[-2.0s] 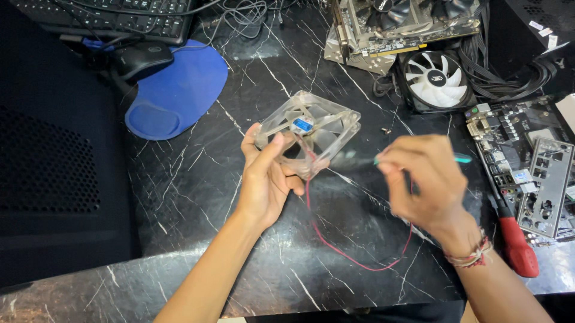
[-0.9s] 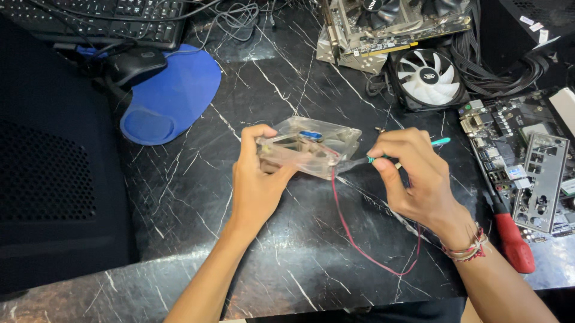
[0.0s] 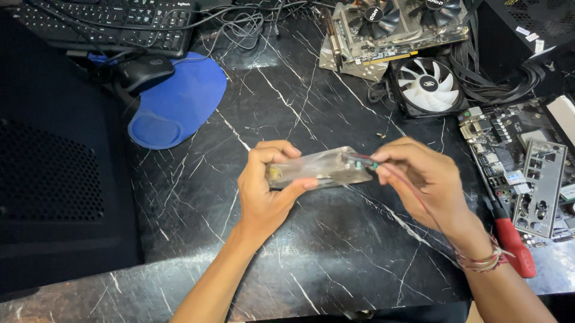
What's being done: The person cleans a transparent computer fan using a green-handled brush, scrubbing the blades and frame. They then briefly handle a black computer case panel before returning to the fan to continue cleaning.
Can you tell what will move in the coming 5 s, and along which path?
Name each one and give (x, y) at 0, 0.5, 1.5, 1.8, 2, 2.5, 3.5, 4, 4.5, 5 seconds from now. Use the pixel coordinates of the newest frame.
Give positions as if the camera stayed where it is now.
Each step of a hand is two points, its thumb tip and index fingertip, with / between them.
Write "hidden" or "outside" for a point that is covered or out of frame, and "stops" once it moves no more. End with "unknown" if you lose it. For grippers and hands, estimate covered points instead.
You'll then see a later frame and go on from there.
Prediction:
green-handled toothbrush: (391, 169) (466, 153) (398, 152) (403, 155) (404, 155) (415, 144) (429, 136) (371, 145) (370, 140) (407, 122)
left hand: (316, 184)/(286, 168) (329, 185)/(318, 166) (328, 178)/(323, 160) (328, 177)/(323, 158) (329, 179)/(323, 160) (327, 174)/(323, 158) (318, 175)/(318, 147) (320, 180)/(307, 145) (321, 181)/(306, 147) (322, 188)/(312, 171)
right hand: (382, 172)/(375, 165) (458, 158)/(458, 150) (391, 163)/(389, 161) (396, 166)/(394, 165) (388, 158)/(396, 173) (396, 159)/(409, 163) (404, 150)/(410, 149) (344, 163)/(347, 165) (346, 156)/(355, 160) (379, 140)/(381, 138)

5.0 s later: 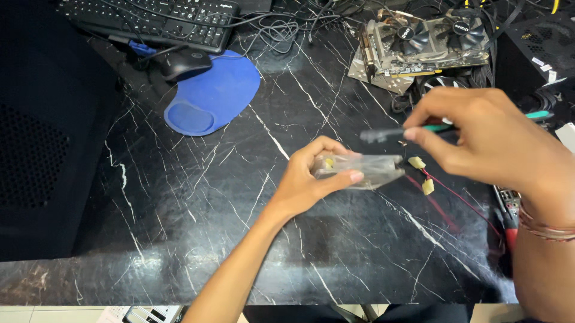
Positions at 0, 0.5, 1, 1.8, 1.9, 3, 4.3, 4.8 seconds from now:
transparent computer fan: (359, 170) (371, 181) (370, 168) (374, 161) (373, 161) (362, 166) stops
green-handled toothbrush: (442, 127) (410, 163) (422, 162) (424, 161) (423, 160) (392, 154) stops
black computer case side panel: (57, 136) (57, 136) (57, 136) (57, 136) (57, 136) (57, 136) (221, 169) (275, 201)
left hand: (359, 180)/(348, 165) (371, 210)/(360, 189) (374, 207)/(370, 180) (368, 197)/(376, 175) (368, 196)/(375, 176) (349, 212)/(371, 185) (148, 286)/(125, 273) (76, 306)/(118, 253)
right hand: (414, 141)/(415, 141) (377, 215)/(364, 181) (396, 181)/(377, 165) (396, 182)/(387, 166) (396, 183)/(386, 166) (381, 163)/(378, 155) (305, 155)/(306, 140) (393, 211)/(377, 181)

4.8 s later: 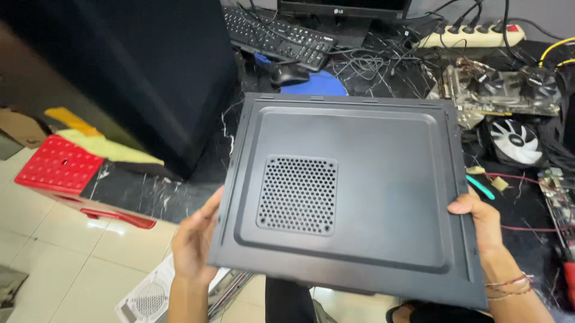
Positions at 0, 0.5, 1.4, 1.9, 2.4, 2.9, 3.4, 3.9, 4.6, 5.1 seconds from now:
transparent computer fan: (427, 177) (427, 177) (427, 177) (427, 177) (427, 177) (427, 177) (434, 172) (433, 175) (426, 192) (425, 189)
green-handled toothbrush: (476, 185) (476, 185) (476, 185) (476, 185) (476, 185) (476, 185) (464, 162) (473, 168) (465, 173) (442, 171)
black computer case side panel: (346, 190) (263, 262) (207, 285) (201, 281) (191, 274) (191, 274) hidden hidden hidden hidden
left hand: (202, 219)/(227, 195) outside outside outside (234, 277)/(240, 282) (404, 219)/(401, 199) (427, 169)/(424, 150) (421, 165)/(416, 167) (417, 185)/(422, 165) (407, 216)/(408, 160)
right hand: (455, 215)/(442, 190) (351, 264)/(341, 224) (234, 257)/(238, 234) (220, 255)/(225, 261) (243, 277)/(241, 274) (449, 219)/(442, 205) (466, 171)/(465, 164) (478, 173)/(471, 166) (465, 178)/(458, 171) (448, 175)/(434, 166)

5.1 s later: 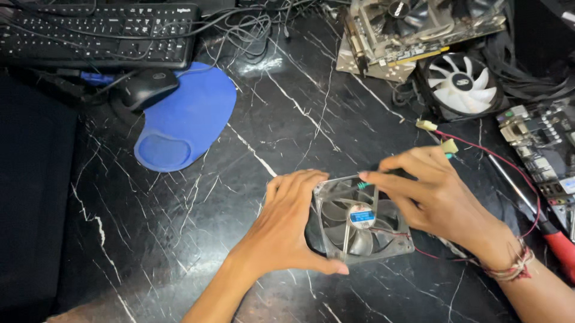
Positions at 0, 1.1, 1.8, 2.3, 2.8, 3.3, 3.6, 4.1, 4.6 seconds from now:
transparent computer fan: (362, 218) (363, 235) (362, 238) (361, 239) (362, 241) (361, 242) (361, 243) (347, 256) (339, 259)
green-handled toothbrush: (377, 181) (373, 185) (399, 170) (379, 183) (400, 175) (388, 180) (401, 173) (398, 181) (388, 185)
left hand: (347, 281)/(330, 182) (338, 223)/(338, 203) (339, 223)/(343, 207) (338, 224)/(338, 213) (340, 225)/(344, 208) (340, 226)/(334, 219) (338, 227)/(345, 210) (337, 225)/(344, 205) (337, 225)/(341, 228)
right hand: (386, 187)/(364, 183) (393, 184)/(361, 187) (413, 169)/(388, 170) (394, 184)/(364, 186) (411, 176)/(387, 178) (403, 180)/(374, 183) (418, 170)/(385, 172) (404, 180)/(384, 183) (404, 187)/(375, 189)

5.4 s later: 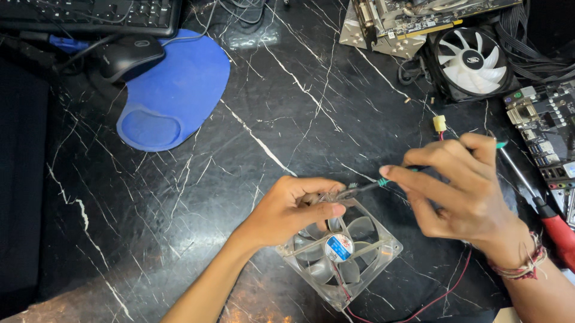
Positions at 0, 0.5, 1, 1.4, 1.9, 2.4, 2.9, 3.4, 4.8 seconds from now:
green-handled toothbrush: (402, 176) (404, 174) (418, 164) (405, 175) (400, 171) (414, 164) (398, 175) stops
left hand: (342, 216)/(348, 193) (345, 216)/(353, 200) (345, 213)/(355, 201) (344, 214)/(355, 201) (345, 213)/(354, 205) (344, 215)/(354, 203) (344, 214)/(348, 215) (343, 218)/(349, 197) (342, 215)/(348, 192)
right hand: (409, 175)/(385, 178) (410, 178)/(390, 179) (420, 170)/(403, 168) (411, 174)/(390, 177) (416, 173)/(387, 175) (418, 160)/(398, 163) (403, 179)/(383, 179) stops

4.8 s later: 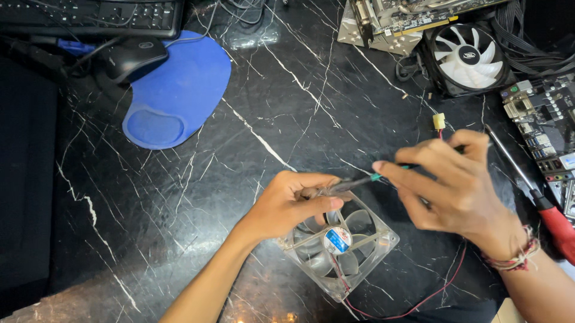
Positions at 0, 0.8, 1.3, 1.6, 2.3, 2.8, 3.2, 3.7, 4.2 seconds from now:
transparent computer fan: (338, 240) (339, 241) (338, 241) (341, 240) (342, 234) (343, 233) (346, 233) (347, 233) (379, 204)
green-handled toothbrush: (394, 172) (387, 175) (399, 169) (397, 168) (390, 162) (392, 164) (428, 141) (423, 144) (443, 147)
left hand: (340, 208)/(347, 186) (344, 208)/(354, 195) (343, 209)/(353, 196) (344, 207)/(353, 193) (341, 206)/(341, 179) (342, 204)/(327, 192) (337, 208)/(343, 184) (338, 208)/(341, 186) (374, 172)/(368, 152)
right hand: (399, 176)/(379, 174) (385, 180)/(369, 182) (402, 179)/(384, 175) (395, 176)/(380, 175) (394, 166)/(374, 164) (408, 164)/(377, 167) (436, 144)/(418, 140) (428, 147)/(413, 144) (445, 156)/(437, 138)

